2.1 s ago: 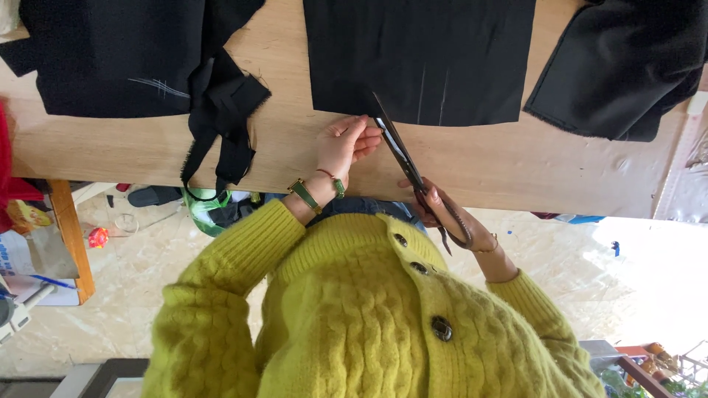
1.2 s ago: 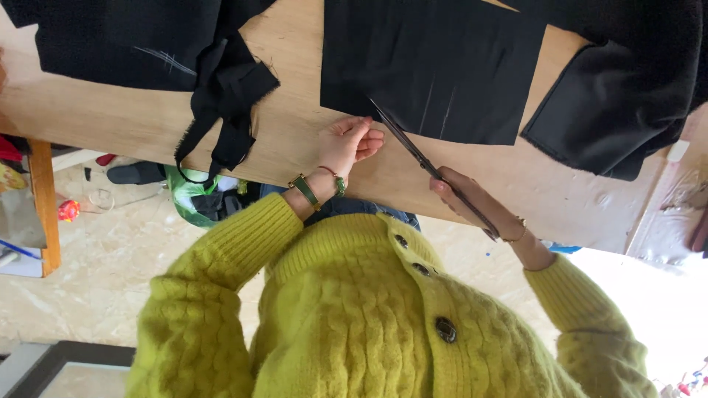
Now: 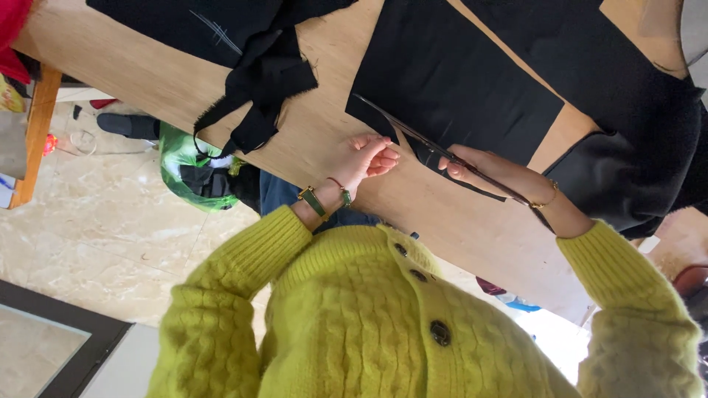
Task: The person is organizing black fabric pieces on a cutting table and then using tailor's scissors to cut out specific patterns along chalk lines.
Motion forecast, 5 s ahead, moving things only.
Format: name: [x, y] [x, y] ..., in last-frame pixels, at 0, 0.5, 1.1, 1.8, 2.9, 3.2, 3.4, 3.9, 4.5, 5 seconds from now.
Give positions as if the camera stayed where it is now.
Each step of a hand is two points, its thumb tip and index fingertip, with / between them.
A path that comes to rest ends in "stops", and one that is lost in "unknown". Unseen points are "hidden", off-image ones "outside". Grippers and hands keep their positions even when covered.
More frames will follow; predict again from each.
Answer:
tailor's scissors: [445, 153] [442, 150] [425, 173] [473, 257] [507, 184] [566, 194] [550, 198] [552, 208] [549, 210] [560, 215]
black fabric panel with two chalk lines: [451, 91] [448, 87] [455, 99] [455, 99] [449, 95] [447, 84] [445, 82] [435, 79] [422, 84] [419, 88]
small black fabric offcut: [371, 117] [370, 116] [386, 150] [422, 229] [424, 215] stops
left hand: [390, 140]/[392, 142] [390, 140]/[392, 141] [397, 175]/[397, 175] [446, 225]/[451, 222] [444, 146]/[462, 107] [446, 137]/[463, 97] [478, 147]/[497, 105] [458, 164]/[489, 127] [498, 181]/[514, 159] [500, 160]/[508, 143]
right hand: [445, 164]/[446, 175] [438, 157]/[451, 169] [423, 191]/[425, 189] [468, 265]/[449, 256] [495, 199]/[503, 192] [544, 197]/[562, 197] [535, 204]/[549, 201] [542, 220]/[540, 206] [547, 227]/[537, 210] [580, 243]/[536, 220]

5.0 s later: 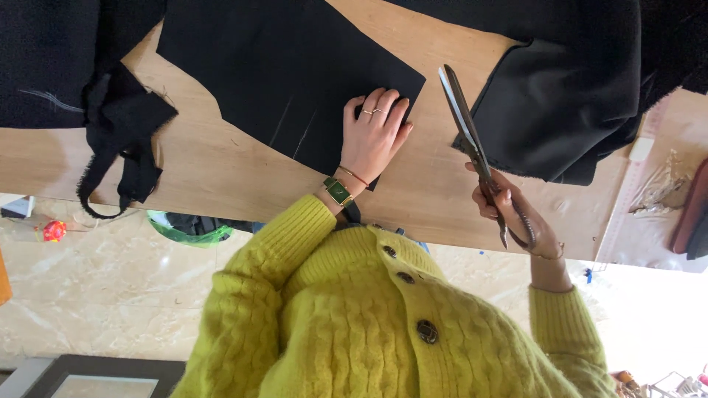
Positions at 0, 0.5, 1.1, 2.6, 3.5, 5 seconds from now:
tailor's scissors: [481, 164] [488, 164] [466, 125] [481, 112] [642, 184] [626, 181]
black fabric panel with two chalk lines: [288, 77] [290, 77] [288, 79] [286, 77] [321, 63] [319, 70]
small black fabric offcut: [352, 212] [352, 212] [352, 212] [352, 212] [352, 212] [161, 158]
left hand: [410, 121]/[407, 101] [403, 107]/[409, 106] [401, 111]/[411, 111] [413, 115]/[417, 105] [425, 118]/[422, 74] [144, 169]/[134, 173]
right hand: [503, 191]/[465, 175] [516, 185]/[479, 162] [476, 148]/[456, 119] [493, 130]/[461, 127] [611, 186]/[639, 192] [402, 153]/[427, 139]

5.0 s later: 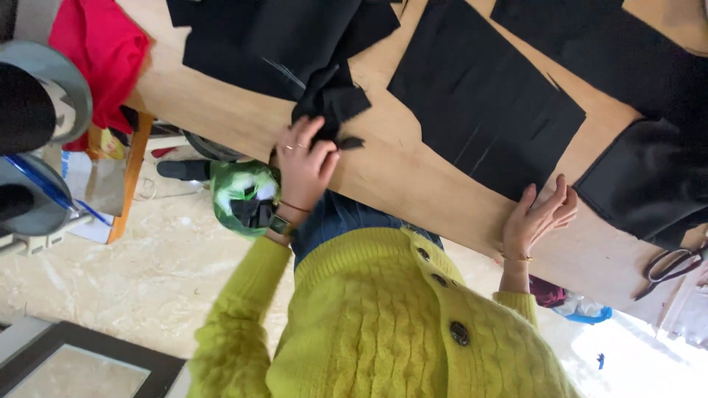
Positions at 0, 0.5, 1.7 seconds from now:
black fabric scrap with looped strip: [330, 107] [337, 92] [352, 103]
left hand: [336, 148]/[329, 148] [334, 77]/[332, 66] [468, 150]/[466, 108]
right hand: [531, 185]/[560, 177] [539, 189]/[567, 181] [608, 121]/[633, 91]

